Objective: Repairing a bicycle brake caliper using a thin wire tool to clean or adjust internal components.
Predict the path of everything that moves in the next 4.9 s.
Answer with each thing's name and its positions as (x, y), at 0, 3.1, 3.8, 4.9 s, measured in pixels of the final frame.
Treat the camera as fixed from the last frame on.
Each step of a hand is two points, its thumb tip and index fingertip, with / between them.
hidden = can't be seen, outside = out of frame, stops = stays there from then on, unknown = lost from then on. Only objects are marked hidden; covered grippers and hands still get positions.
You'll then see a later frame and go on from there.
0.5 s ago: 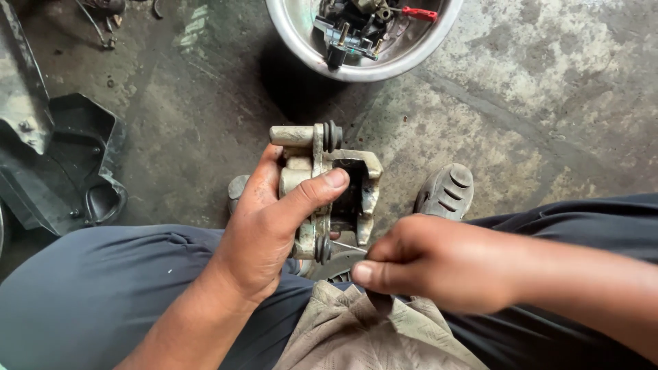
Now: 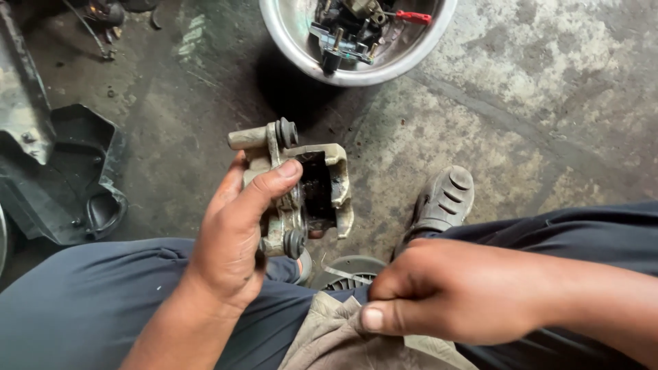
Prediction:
metal brake caliper: (294, 191) (283, 183) (322, 198) (310, 204)
thin hooked wire tool: (347, 274) hidden (345, 231) hidden
left hand: (288, 167)/(294, 140) (239, 149)/(271, 160) (285, 160)/(328, 184) (277, 150)/(314, 182)

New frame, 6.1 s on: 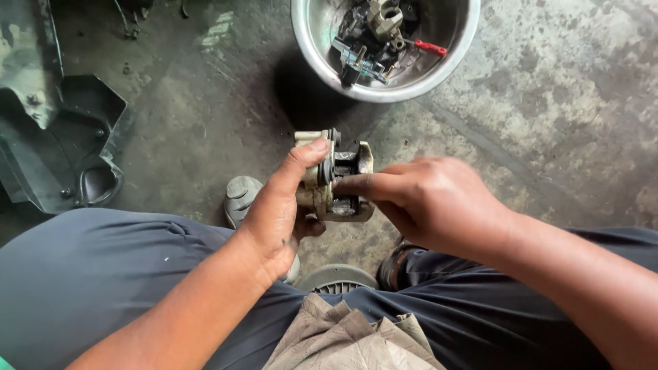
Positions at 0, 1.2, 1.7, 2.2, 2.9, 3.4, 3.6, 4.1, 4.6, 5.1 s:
metal brake caliper: (331, 179) (320, 153) (326, 155) (328, 154) (328, 145) (331, 145) (333, 148) (335, 146) (344, 159) (343, 156)
thin hooked wire tool: hidden hidden hidden hidden (347, 181) hidden hidden hidden (379, 141) (377, 153)
left hand: (315, 147)/(334, 166) (328, 146)/(321, 141) (348, 139)/(346, 141) (351, 137)/(336, 130) (334, 104)/(341, 126) (336, 101)/(349, 122) (340, 108)/(350, 127) (330, 96)/(353, 122) (345, 108)/(359, 133) (344, 105)/(357, 124)
right hand: (373, 198)/(344, 184) (371, 173)/(343, 159) (367, 188)/(355, 177) (368, 185)/(353, 173) (368, 182)/(353, 168) (376, 177)/(355, 162) (369, 186)/(353, 180) (401, 164)/(370, 154) (397, 152)/(370, 133) (391, 167)/(358, 140)

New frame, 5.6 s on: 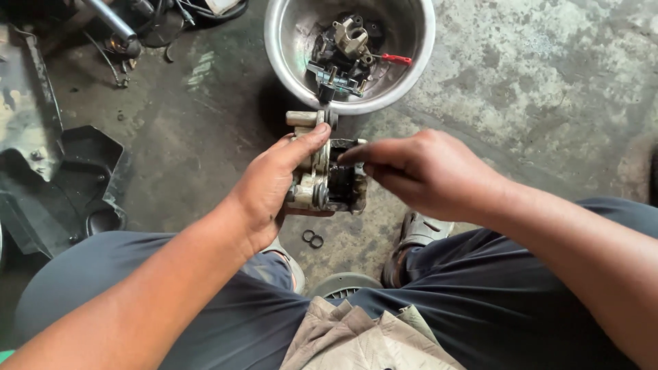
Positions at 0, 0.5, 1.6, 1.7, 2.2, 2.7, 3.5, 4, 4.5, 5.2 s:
metal brake caliper: (323, 171) (325, 169) (318, 168) (322, 170) (319, 169) (326, 169) (307, 151) (314, 146) (341, 138) (307, 145)
thin hooked wire tool: hidden hidden (337, 156) (337, 157) (340, 165) (347, 163) (337, 162) (336, 180) (378, 163) (344, 169)
left hand: (319, 125)/(337, 138) (315, 125)/(335, 142) (314, 124)/(327, 141) (314, 125)/(330, 149) (315, 124)/(335, 143) (317, 129)/(335, 143) (324, 138)/(318, 116) (333, 154)/(314, 119) (365, 193)/(331, 123) (303, 133)/(289, 109)
right hand: (371, 170)/(345, 157) (370, 170)/(340, 156) (358, 165)/(345, 167) (358, 164)/(339, 148) (362, 174)/(346, 161) (366, 170)/(346, 168) (356, 177)/(336, 167) (355, 192)/(341, 186) (405, 166)/(404, 186) (373, 183)/(352, 168)

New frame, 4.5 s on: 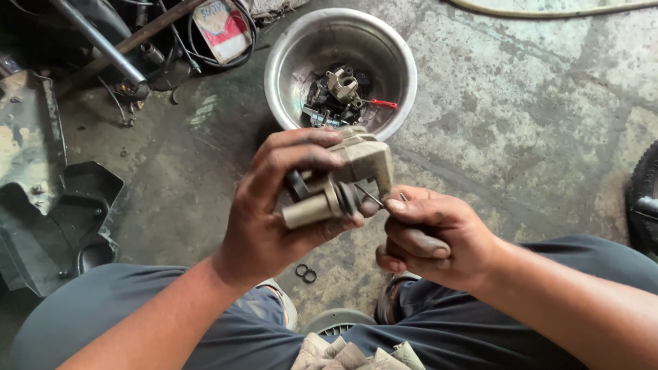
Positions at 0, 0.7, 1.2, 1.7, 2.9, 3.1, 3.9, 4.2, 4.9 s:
metal brake caliper: (339, 177) (309, 182) (299, 204) (297, 201) (303, 226) (305, 226) (304, 216) stops
thin hooked wire tool: (372, 197) (342, 203) (353, 206) (377, 195) (336, 218) (336, 214) (333, 214) (334, 218) (335, 209)
left hand: (360, 224)/(330, 164) (305, 171)/(293, 150) (279, 162)/(298, 178) (288, 171)/(298, 178) (302, 178)/(325, 196) (302, 181)/(328, 202) (300, 175)/(317, 188) stops
right hand: (396, 200)/(396, 218) (368, 216)/(348, 202) (376, 218)/(346, 194) (383, 213)/(354, 212) (370, 225)/(346, 230) (368, 221)/(346, 230) (364, 206)/(350, 229) (351, 237)/(368, 240) (352, 220)/(387, 246)

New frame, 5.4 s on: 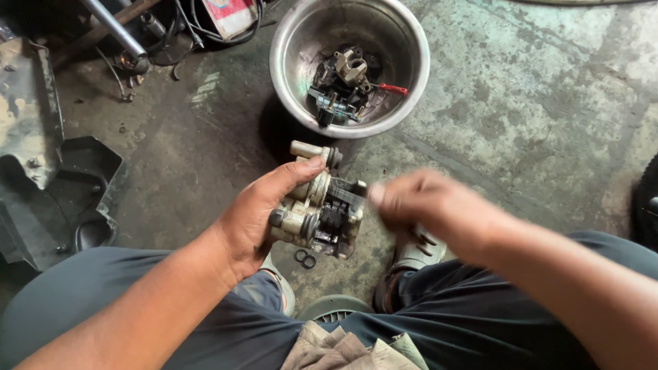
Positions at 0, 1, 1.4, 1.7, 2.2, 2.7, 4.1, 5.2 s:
metal brake caliper: (319, 205) (317, 205) (319, 209) (320, 207) (321, 207) (322, 209) (304, 186) (303, 192)
thin hooked wire tool: (350, 189) (359, 204) (346, 209) (353, 194) (358, 193) (361, 191) (325, 224) (316, 212)
left hand: (313, 160)/(331, 179) (309, 157)/(334, 174) (313, 158)/(334, 181) (311, 158)/(335, 176) (313, 159)/(336, 182) (316, 159)/(337, 183) (286, 152)/(302, 154) (283, 152)/(302, 160)
right hand: (372, 198)/(406, 235) (390, 185)/(426, 226) (371, 200)/(405, 240) (375, 193)/(408, 232) (377, 191)/(404, 234) (374, 195)/(409, 236) (337, 262)/(328, 274) (328, 246)/(321, 259)

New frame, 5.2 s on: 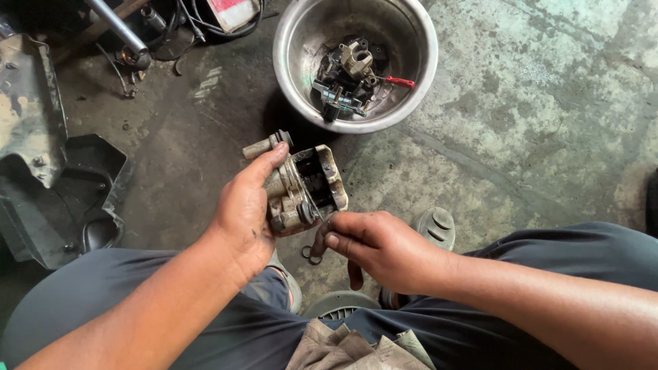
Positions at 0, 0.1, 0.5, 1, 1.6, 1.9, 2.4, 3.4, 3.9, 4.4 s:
metal brake caliper: (300, 187) (299, 186) (286, 173) (291, 176) (300, 174) (282, 162) (282, 156) (263, 151) (294, 168) (322, 192)
thin hooked wire tool: (315, 208) (317, 206) (319, 221) (322, 221) (317, 205) (314, 217) (360, 174) (363, 193) (347, 208) (356, 168)
left hand: (279, 147)/(299, 154) (277, 145)/(298, 153) (260, 132)/(289, 139) (264, 134)/(285, 140) (268, 137)/(285, 136) (250, 129)/(264, 125) (237, 118)/(280, 118) (257, 120)/(267, 131) (308, 165)/(296, 152) (320, 208)/(316, 187)
right hand: (327, 242)/(320, 255) (325, 239)/(318, 251) (330, 253)/(327, 263) (332, 251)/(341, 272) (327, 235)/(324, 262) (332, 244)/(334, 275) (370, 214)/(356, 238) (378, 220)/(388, 215) (361, 214)/(362, 216) (434, 127)/(431, 128)

